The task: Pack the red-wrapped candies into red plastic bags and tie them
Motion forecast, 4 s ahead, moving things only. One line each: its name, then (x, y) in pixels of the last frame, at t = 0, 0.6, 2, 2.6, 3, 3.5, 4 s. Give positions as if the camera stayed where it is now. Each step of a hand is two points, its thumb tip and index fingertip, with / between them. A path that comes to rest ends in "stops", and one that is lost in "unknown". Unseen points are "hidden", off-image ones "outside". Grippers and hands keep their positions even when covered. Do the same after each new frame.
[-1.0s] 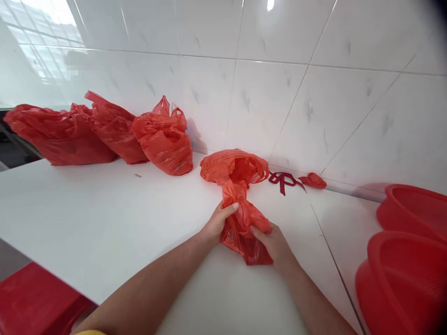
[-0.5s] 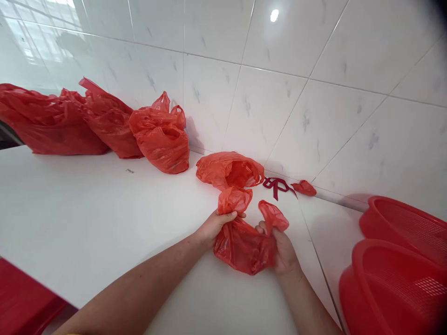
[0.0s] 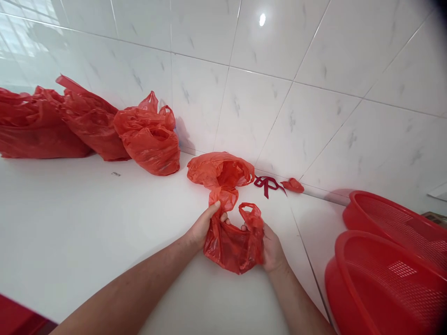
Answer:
filled red plastic bag: (234, 242) (231, 249) (231, 264) (231, 265) (231, 259) (231, 260) (233, 264)
left hand: (218, 201)/(221, 221) (232, 215)/(227, 215) (237, 220)/(236, 216) (243, 232)/(245, 217) (235, 214)/(243, 218) (237, 220)/(236, 221) (242, 235)/(248, 234)
right hand: (258, 218)/(248, 221) (240, 232)/(235, 223) (239, 233)/(231, 217) (241, 221)/(236, 220) (248, 224)/(243, 224) (238, 233)/(242, 222) (245, 231)/(239, 223)

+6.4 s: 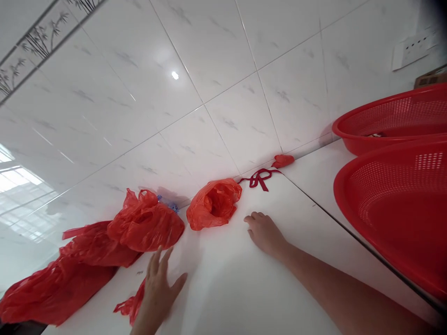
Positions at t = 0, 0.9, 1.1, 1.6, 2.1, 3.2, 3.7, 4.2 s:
open red plastic bag: hidden (227, 203) (232, 210) (245, 217) (252, 248) (233, 228) (242, 224) (246, 236)
left hand: (180, 270)/(172, 250) (219, 216)/(211, 210) (218, 213)/(209, 208) (214, 216)/(210, 210) (236, 254)/(242, 237) (224, 241)/(222, 236) (224, 243)/(205, 228) (225, 248)/(224, 242)
right hand: (253, 229)/(245, 225) (237, 213)/(237, 215) (246, 207)/(252, 207) (261, 201)/(271, 207) (259, 218)/(268, 225) (262, 229)/(255, 217) (273, 209)/(271, 209) (276, 209)/(278, 210)

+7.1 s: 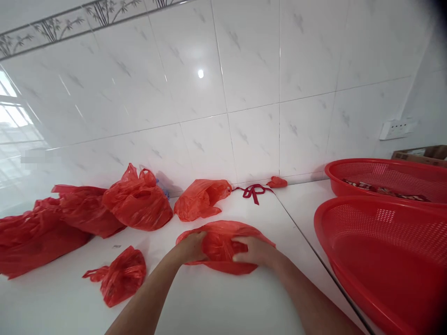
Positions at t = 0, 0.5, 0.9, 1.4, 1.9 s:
open red plastic bag: (223, 247) (226, 250) (233, 251) (234, 247) (231, 246)
right hand: (236, 253)/(233, 238) (243, 250)/(241, 237) (247, 253)/(240, 235) (241, 225)/(243, 226) (239, 233)/(242, 226)

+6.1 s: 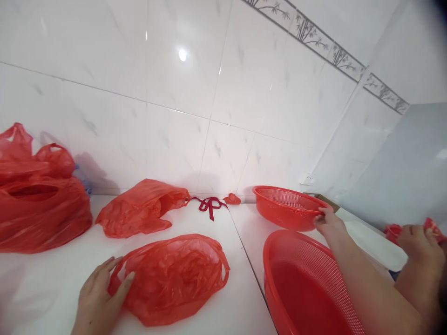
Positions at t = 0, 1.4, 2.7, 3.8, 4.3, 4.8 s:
open red plastic bag: (171, 277) (169, 283) (167, 297) (171, 298) (171, 299) (175, 304)
red perforated plastic basket: (290, 207) (223, 216) (255, 250) (299, 314) stops
red perforated plastic basket: (307, 287) (335, 308) (293, 218) stops
red-wrapped candies: hidden (219, 214) (219, 214) (271, 259) hidden hidden
left hand: (130, 272)/(122, 260) (128, 273)/(124, 262) (119, 273)/(117, 261) (129, 275)/(128, 263) (130, 275)/(128, 264) (128, 276)/(129, 269)
right hand: (317, 207)/(323, 208) outside (289, 312)/(279, 290) (286, 266)/(289, 258) unknown

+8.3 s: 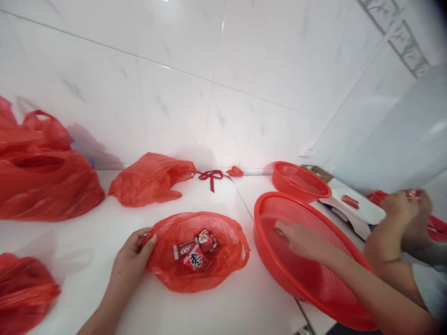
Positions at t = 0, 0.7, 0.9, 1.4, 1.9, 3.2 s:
open red plastic bag: (198, 251) (192, 253) (195, 251) (193, 252) (193, 250) (199, 240)
red-wrapped candies: (198, 251) (198, 251) (198, 251) (198, 251) (192, 250) (198, 236)
right hand: (284, 238)/(285, 240) (224, 259)/(218, 238) (243, 269)/(235, 260) (236, 257)/(228, 251) (196, 258)/(189, 235) (208, 233)/(206, 213)

